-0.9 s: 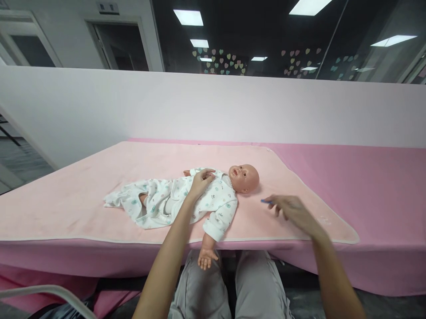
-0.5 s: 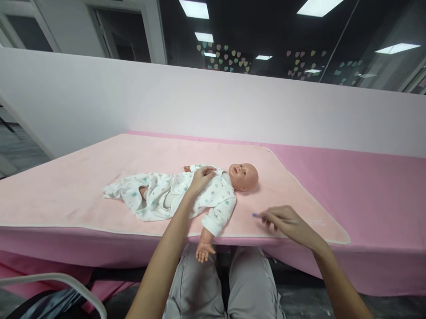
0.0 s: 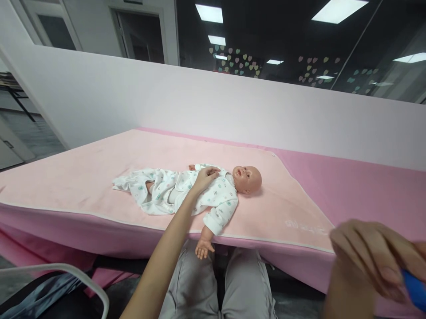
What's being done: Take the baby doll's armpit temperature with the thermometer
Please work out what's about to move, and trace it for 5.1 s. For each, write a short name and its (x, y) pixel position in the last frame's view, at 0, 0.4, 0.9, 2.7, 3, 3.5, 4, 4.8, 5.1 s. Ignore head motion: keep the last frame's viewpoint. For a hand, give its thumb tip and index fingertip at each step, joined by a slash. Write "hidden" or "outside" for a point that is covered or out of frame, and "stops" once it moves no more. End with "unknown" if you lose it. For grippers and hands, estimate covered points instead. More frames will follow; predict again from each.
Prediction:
glass thermometer with blue end: (413, 287) (273, 204) (272, 217) (271, 259) (263, 222) (248, 208) hidden hidden hidden
right hand: (347, 246)/(319, 261) (269, 197)/(263, 203) (262, 212)/(262, 214) (291, 248)/(277, 239) (260, 211)/(250, 220) (253, 212)/(245, 211) (228, 182)/(218, 178) (225, 182)/(217, 176) (224, 182)/(216, 176)

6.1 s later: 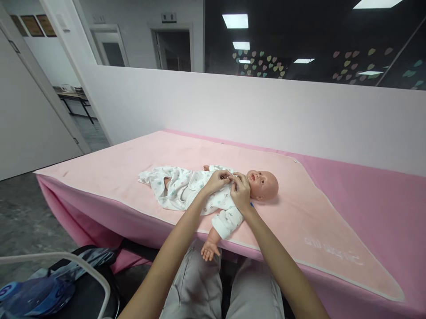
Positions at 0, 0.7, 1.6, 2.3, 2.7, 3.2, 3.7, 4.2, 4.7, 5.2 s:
left hand: (230, 180)/(234, 179) (225, 177)/(227, 176) (219, 188)/(220, 186) (215, 184)/(220, 184) (210, 182)/(212, 183) (207, 190)/(209, 187) (204, 191)/(208, 190) (201, 195)/(209, 190) (203, 191)/(207, 189) (202, 191)/(204, 190)
right hand: (237, 184)/(228, 176) (237, 184)/(228, 178) (222, 182)/(214, 181) (218, 185)/(211, 184) (218, 186)/(210, 182) (215, 186)/(210, 185) (214, 186)/(210, 187) (213, 188)/(209, 187) stops

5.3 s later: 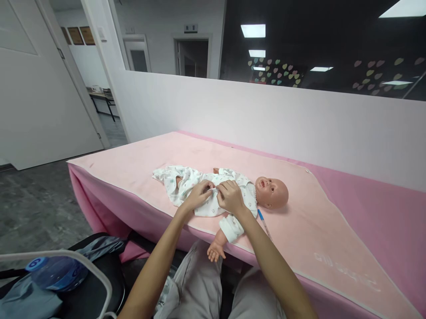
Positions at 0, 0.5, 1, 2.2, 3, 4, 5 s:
glass thermometer with blue end: (265, 224) (265, 224) (265, 224) (265, 224) (270, 228) (277, 227) (402, 279)
left hand: (212, 190)/(214, 190) (215, 189)/(217, 188) (213, 190)/(216, 188) (227, 189)/(231, 190) (229, 190)/(231, 191) (239, 181)/(242, 181) (247, 190)/(247, 185)
right hand: (220, 192)/(216, 190) (217, 189)/(215, 188) (217, 192)/(215, 192) (275, 241)/(275, 244) (275, 241)/(276, 244) (275, 217)/(274, 227) (312, 210)/(295, 230)

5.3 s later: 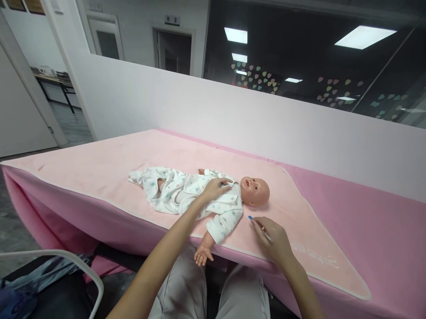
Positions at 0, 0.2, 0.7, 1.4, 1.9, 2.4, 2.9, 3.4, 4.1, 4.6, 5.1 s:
glass thermometer with blue end: (261, 229) (256, 221) hidden hidden (257, 226) hidden hidden hidden hidden hidden hidden
left hand: (232, 187)/(233, 182) (229, 180)/(230, 181) (230, 183)/(233, 181) (228, 180)/(230, 177) (220, 171)/(221, 169) (224, 177)/(225, 176) (222, 167)/(220, 167) (229, 178)/(219, 176) stops
right hand: (254, 223)/(250, 224) (259, 225)/(251, 222) (247, 205)/(236, 195) (236, 194)/(229, 192) (264, 237)/(263, 242) (229, 177)/(227, 177) (228, 180)/(225, 183) (254, 177)/(250, 174) (274, 182)/(263, 181) (270, 182)/(257, 182) (269, 182)/(256, 183)

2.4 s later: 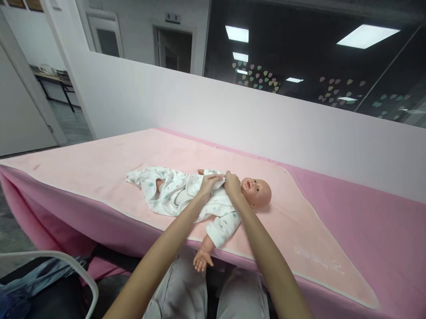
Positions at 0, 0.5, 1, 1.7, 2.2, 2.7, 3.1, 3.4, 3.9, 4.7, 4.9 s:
left hand: (224, 178)/(226, 176) (222, 167)/(221, 167) (229, 178)/(219, 176) (230, 179)/(219, 177) (229, 179)/(218, 177) (228, 178)/(219, 177) (228, 178)/(219, 177) (226, 176)/(219, 176) (235, 195)/(236, 188) (225, 173)/(224, 171) (230, 178)/(231, 177)
right hand: (229, 178)/(227, 177) (228, 181)/(226, 183) (255, 177)/(251, 175) (276, 183)/(264, 182) (272, 183)/(258, 183) (271, 183)/(257, 184) (273, 183)/(258, 184) (272, 183)/(257, 185) (278, 181)/(271, 177) (238, 183)/(235, 185) (272, 214)/(270, 210)

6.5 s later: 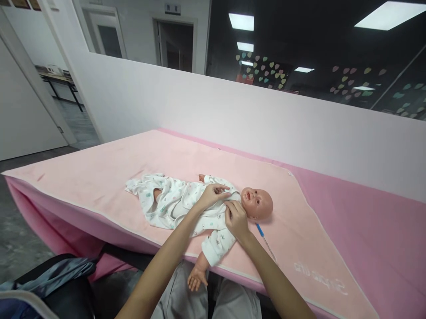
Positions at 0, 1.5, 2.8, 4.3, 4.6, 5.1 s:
left hand: (230, 193)/(230, 190) (229, 199)/(231, 201) (231, 199)/(234, 197) (238, 223)/(242, 221) (230, 203)/(232, 195) (230, 203)/(230, 201)
right hand: (230, 208)/(223, 203) (232, 205)/(228, 202) (232, 204)/(228, 199) stops

